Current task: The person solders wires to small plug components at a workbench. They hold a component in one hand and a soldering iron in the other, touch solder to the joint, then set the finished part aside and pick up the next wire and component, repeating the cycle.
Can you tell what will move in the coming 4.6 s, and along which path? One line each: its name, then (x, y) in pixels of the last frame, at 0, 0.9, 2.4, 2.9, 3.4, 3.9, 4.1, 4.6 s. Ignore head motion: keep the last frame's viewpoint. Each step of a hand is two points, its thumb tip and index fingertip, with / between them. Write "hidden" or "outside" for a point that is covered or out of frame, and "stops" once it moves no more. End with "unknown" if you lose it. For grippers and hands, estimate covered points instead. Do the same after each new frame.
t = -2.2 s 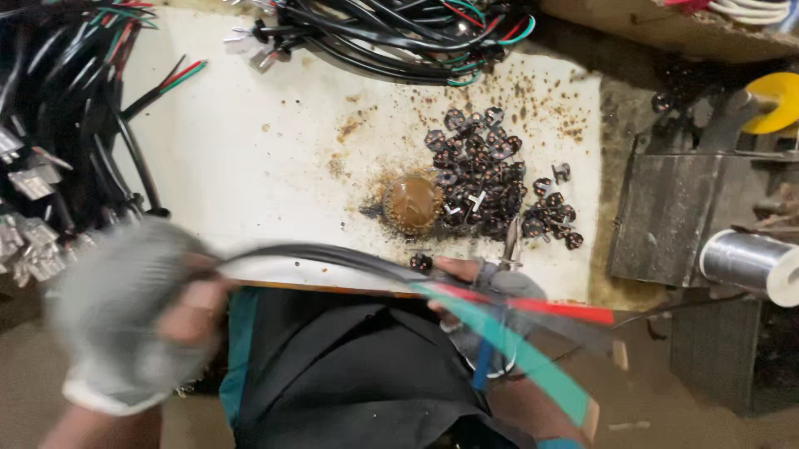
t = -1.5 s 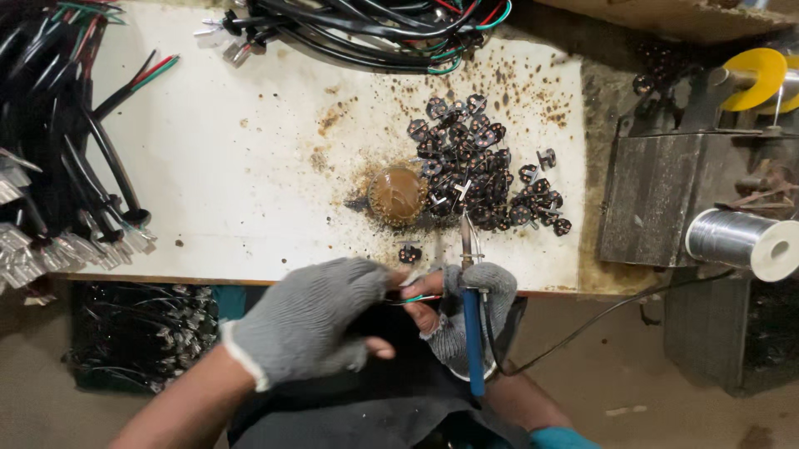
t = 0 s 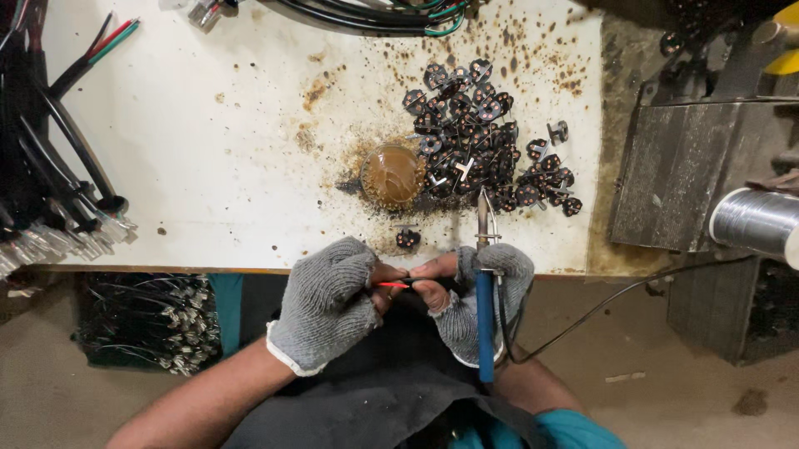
blue-handled soldering iron: (484, 287) (481, 262) (479, 294) (458, 312) (454, 313) (445, 314) stops
black cable with red and green wires: (381, 284) (322, 192) (376, 252) (380, 248) (385, 246) stops
left hand: (383, 297)/(389, 278) (348, 197)/(330, 196) (372, 268)/(374, 252) (375, 265)/(376, 248) (389, 260)/(381, 247) stops
right hand: (417, 282)/(427, 273) (430, 231)/(463, 226) (450, 311)/(450, 266) (436, 295)/(438, 279) (432, 298)/(433, 280) (427, 301)/(422, 284) stops

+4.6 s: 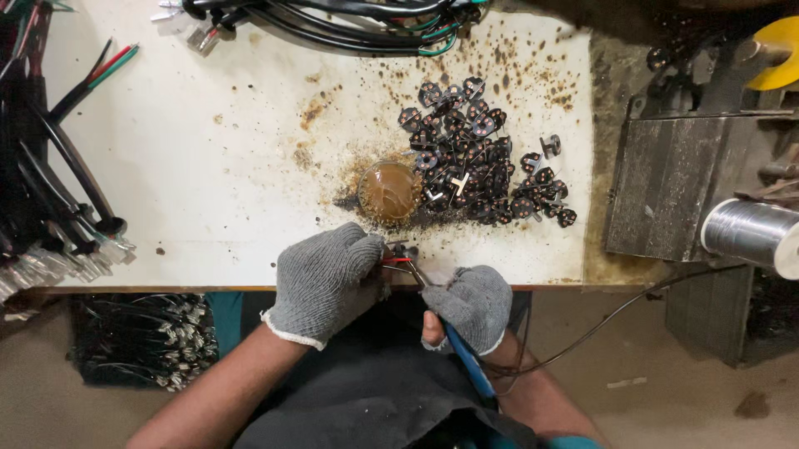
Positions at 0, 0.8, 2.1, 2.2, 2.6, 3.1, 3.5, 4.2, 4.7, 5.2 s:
blue-handled soldering iron: (447, 327) (444, 331) (484, 299) (469, 287) (460, 277) (456, 277) (454, 285) (462, 278) (498, 302) (475, 306)
black cable with red and green wires: (385, 261) (382, 261) (383, 263) (383, 262) (385, 264) (387, 261) (383, 262) (387, 265) (377, 294) (378, 297)
small round black plug component: (398, 251) (398, 251) (398, 251) (398, 251) (398, 251) (398, 251) (398, 251) (395, 252) (381, 247) (378, 245)
left hand: (390, 271)/(378, 262) (384, 270)/(374, 261) (386, 273)/(376, 265) (385, 276)/(378, 265) (384, 273)/(371, 265) (391, 268)/(372, 262) (391, 275)/(373, 261) (394, 275)/(379, 262) (391, 301)/(385, 304) (388, 314)/(387, 302)
right hand: (427, 311)/(425, 296) (423, 314)/(420, 303) (457, 293)/(464, 257) (440, 271)/(444, 254) (415, 274)/(422, 253) (416, 265)/(416, 249) (415, 264)/(421, 255) (394, 268)/(409, 257) (428, 294)/(433, 283) (406, 296)/(417, 298)

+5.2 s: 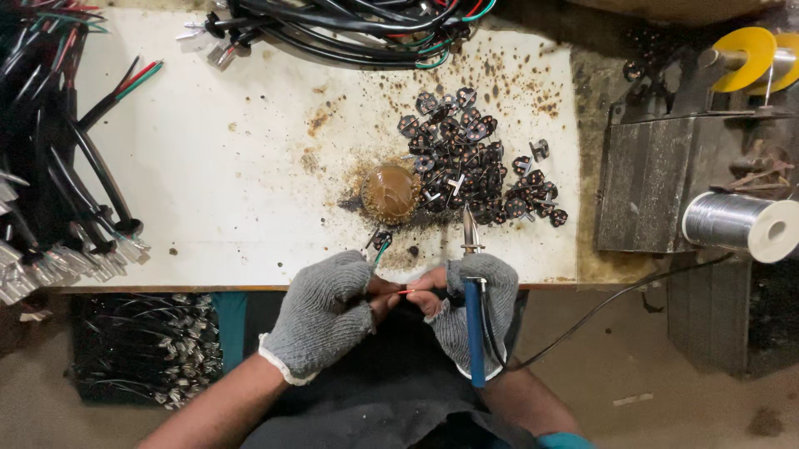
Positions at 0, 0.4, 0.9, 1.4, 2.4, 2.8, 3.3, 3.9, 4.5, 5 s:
blue-handled soldering iron: (473, 297) (477, 296) (474, 273) (475, 282) (442, 273) (439, 273) (435, 276) (441, 317) (436, 318) (443, 315)
black cable with red and green wires: (381, 289) (351, 281) (335, 205) (324, 247) (375, 255) stops
small round black plug component: (381, 239) (352, 242) (341, 159) (346, 198) (396, 252) (392, 252) stops
left hand: (391, 305)/(390, 293) (361, 295)/(364, 280) (363, 211)/(350, 207) (356, 254)/(343, 251) (377, 278)/(373, 262) (379, 266)/(376, 256) (381, 262)/(371, 258) (383, 258)/(375, 253) (387, 266)/(371, 258) (381, 263)/(369, 256)
right hand: (408, 288)/(418, 291) (413, 283)/(429, 278) (426, 252)/(432, 245) (422, 263)/(430, 252) (399, 259)/(403, 243) (405, 268)/(407, 245) (399, 264)/(401, 247) (414, 304)/(416, 289) (419, 310)/(413, 293) (421, 304)/(418, 288)

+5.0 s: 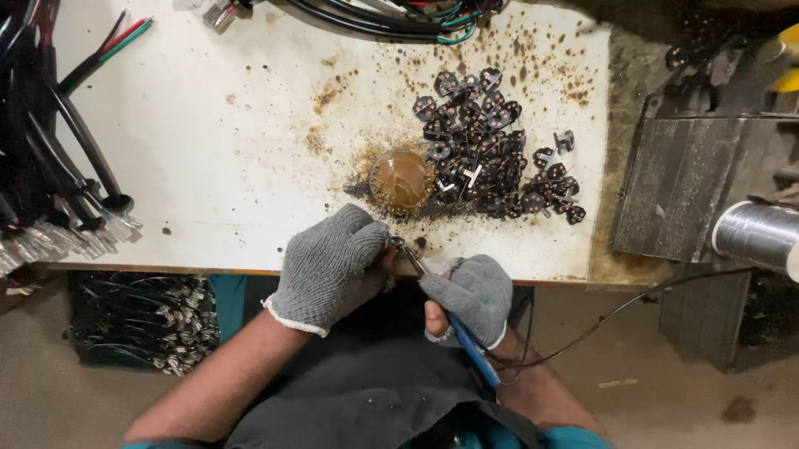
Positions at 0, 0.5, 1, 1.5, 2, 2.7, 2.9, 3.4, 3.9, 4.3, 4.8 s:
blue-handled soldering iron: (449, 314) (448, 314) (443, 318) (474, 303) (458, 269) (444, 277) (437, 278) (465, 280) (455, 272) (445, 277) (589, 289)
right hand: (427, 300)/(425, 284) (426, 301)/(423, 285) (421, 304)/(418, 288) (439, 307)/(442, 274) (420, 259)/(422, 245) (420, 257)/(414, 240) (424, 259)/(405, 249) (444, 258)/(416, 248) (438, 251)/(419, 246) (436, 255)/(410, 247) (559, 243)/(572, 227)

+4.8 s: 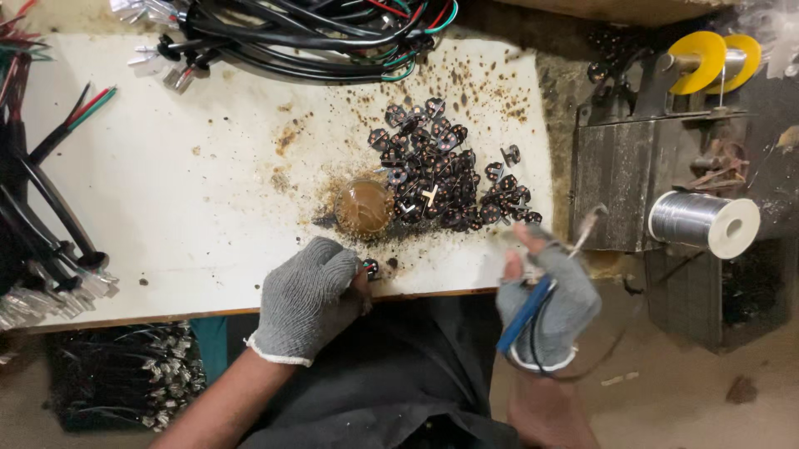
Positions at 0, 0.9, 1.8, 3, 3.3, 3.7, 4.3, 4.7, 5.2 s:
blue-handled soldering iron: (544, 287) (434, 302) (373, 319) (462, 309) (462, 305) (455, 299) (457, 289) stops
black cable with red and green wires: (362, 269) (313, 251) hidden hidden hidden hidden hidden hidden hidden
small round black plug component: (371, 268) (382, 183) hidden hidden hidden hidden hidden hidden hidden
small round black plug component: hidden (394, 272) (376, 270) stops
black cable with red and green wires: hidden hidden hidden (338, 314) (347, 330) (325, 319) (332, 308) stops
large bunch of black cables with clear connectors: (22, 187) (22, 187) (22, 187) (22, 187) (22, 187) (22, 187) (22, 187) (22, 187) outside
left hand: (362, 273)/(350, 276) (303, 255)/(299, 231) (49, 207)/(3, 195) (263, 366)/(310, 313) (269, 375)/(313, 323) (45, 239)/outside (43, 171)/outside (43, 169)/outside (51, 187)/outside
right hand: (513, 249)/(523, 233) (403, 289)/(404, 280) (378, 326)/(353, 332) (396, 318)/(400, 289) (410, 297)/(417, 291) (430, 346)/(470, 326) (403, 283)/(451, 265) stops

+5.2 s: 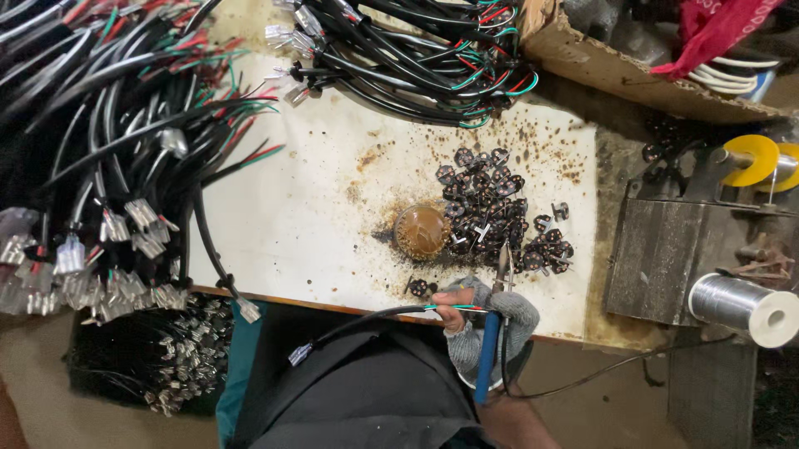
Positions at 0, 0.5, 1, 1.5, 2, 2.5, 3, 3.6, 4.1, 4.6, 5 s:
blue-handled soldering iron: (492, 322) (491, 319) (500, 338) (489, 372) (496, 329) (488, 329) (487, 325) (461, 310) (461, 314) (468, 350) (458, 351)
black cable with red and green wires: (375, 316) (383, 310) (410, 326) (392, 314) (397, 310) (399, 312) (396, 317) (379, 245) (382, 302) (401, 295) (402, 293)
large bunch of black cables with clear connectors: (106, 162) (177, 182) (167, 192) stops
left hand: (192, 160)/(143, 90) (263, 301)/(179, 225) (382, 353)/(391, 328) (405, 322)/(409, 303) (410, 319)/(408, 315) (409, 325)/(405, 313) (406, 331)/(400, 313) (401, 253)/(393, 243) (395, 312)/(393, 297) (396, 310)/(405, 293) (400, 304)/(401, 290)
right hand: (444, 308)/(491, 300) (444, 312)/(462, 306) (437, 323)/(443, 322) (434, 340)/(442, 339) (435, 331)/(445, 312) (428, 319)/(436, 316) (428, 323)/(440, 317) (430, 300)/(443, 298) (417, 305)/(441, 295) (440, 350)/(451, 321) (438, 337)/(442, 320)

